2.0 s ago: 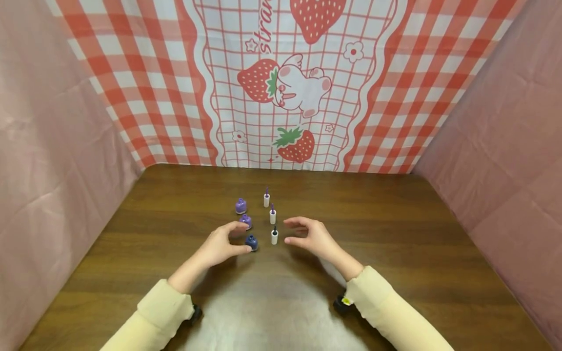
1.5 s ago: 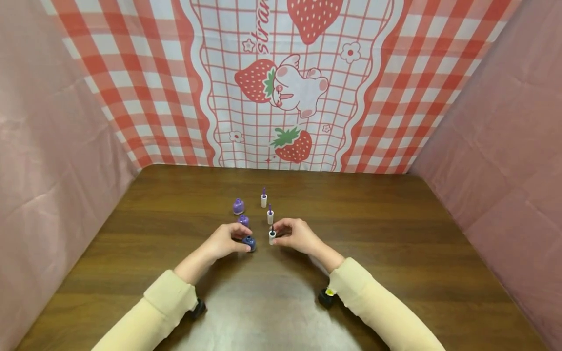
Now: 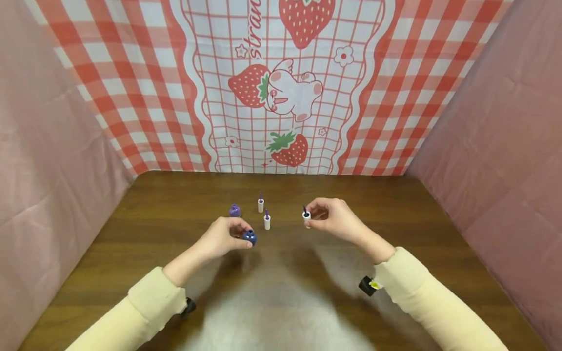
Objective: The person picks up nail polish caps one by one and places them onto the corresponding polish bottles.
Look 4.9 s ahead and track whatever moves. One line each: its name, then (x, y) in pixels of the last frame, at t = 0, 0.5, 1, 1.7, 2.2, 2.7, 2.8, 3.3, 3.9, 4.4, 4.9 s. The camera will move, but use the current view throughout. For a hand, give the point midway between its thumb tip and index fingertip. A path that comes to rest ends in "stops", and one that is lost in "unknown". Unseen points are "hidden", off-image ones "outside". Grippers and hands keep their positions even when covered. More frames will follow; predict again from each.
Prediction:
dark blue nail polish bottle: (250, 237) (259, 232) (271, 230) (278, 232) (279, 234) (280, 235) (280, 235) (281, 237) (284, 238) stops
white cap with blue brush: (307, 219) (321, 199) (321, 198) (321, 210) (318, 216) (316, 218) (315, 219) (311, 223) (309, 226) (305, 230) (303, 225)
left hand: (258, 239) (268, 232) (278, 229) (285, 232) (288, 234) (290, 235) (290, 235) (292, 236) (293, 237) stops
right hand: (310, 219) (324, 200) (327, 199) (321, 212) (316, 220) (314, 221) (314, 222) (310, 226) (308, 227) (306, 230) (303, 229)

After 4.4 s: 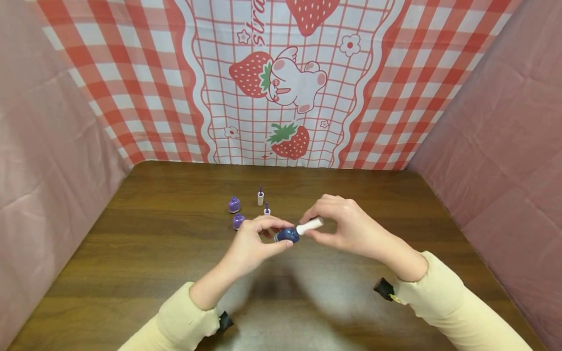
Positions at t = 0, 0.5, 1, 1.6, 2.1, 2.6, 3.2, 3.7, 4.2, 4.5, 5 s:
dark blue nail polish bottle: (288, 236) (290, 235) (292, 230) stops
white cap with blue brush: (309, 226) (307, 221) (303, 214) (298, 206) (297, 206) (295, 211) (296, 211) (298, 210) (299, 209) (300, 209) (295, 208)
left hand: (298, 234) (299, 233) (300, 227) (299, 221) stops
right hand: (309, 227) (306, 225) (303, 217) (302, 211) (297, 208) (298, 201) (300, 205) (301, 204) (303, 204) (303, 204) (302, 195)

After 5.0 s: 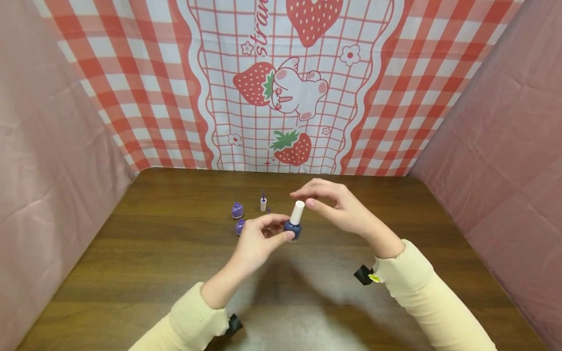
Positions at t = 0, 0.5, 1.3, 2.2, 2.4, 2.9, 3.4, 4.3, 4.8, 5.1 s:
right hand: (304, 200) (303, 207) (302, 208) (299, 204) (298, 206) (300, 208) (300, 209) (303, 213) (299, 204) (299, 209)

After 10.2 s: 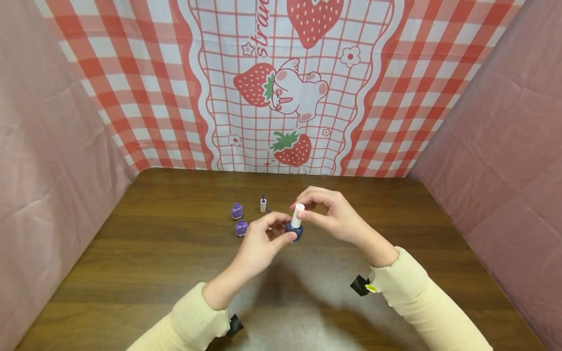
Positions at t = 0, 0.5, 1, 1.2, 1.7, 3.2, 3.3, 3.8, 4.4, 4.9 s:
dark blue nail polish bottle: (294, 232) (295, 231) (297, 231) (295, 231) (294, 233) (307, 214) (313, 211) (327, 202) (331, 208) (333, 210)
white cap with blue brush: (298, 215) (298, 214) (298, 216) (297, 216) (297, 217) (313, 199) (319, 195) (333, 190) (336, 197) (337, 200)
left hand: (300, 226) (302, 226) (303, 228) (301, 228) (300, 227) (276, 213) (267, 210) (246, 216) (247, 226) (248, 229)
right hand: (301, 212) (301, 212) (302, 215) (296, 210) (299, 211) (316, 194) (321, 191) (335, 184) (338, 191) (339, 194)

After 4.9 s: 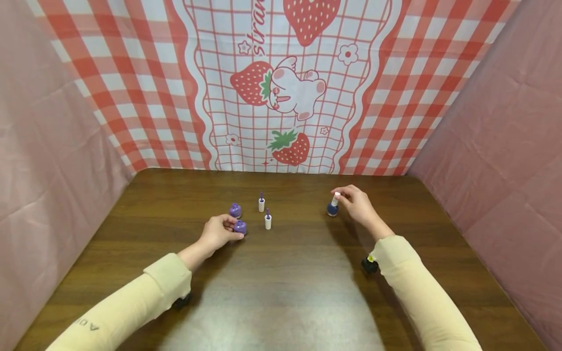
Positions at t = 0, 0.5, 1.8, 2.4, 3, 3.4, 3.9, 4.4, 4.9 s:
purple nail polish bottle: (240, 229) (239, 228) (240, 228) (240, 229) (241, 227) (247, 218) (255, 204) (263, 193) (279, 199)
white cap with purple brush: (268, 222) (268, 222) (268, 222) (268, 222) (275, 221) (296, 212) (322, 193) (340, 174) (338, 181)
left hand: (246, 229) (246, 229) (246, 231) (246, 231) (248, 229) (253, 221) (260, 208) (269, 197) (282, 202)
right hand: (338, 193) (339, 186) (280, 215) (273, 221) (280, 221) (299, 213) (324, 193) (342, 175) (343, 181)

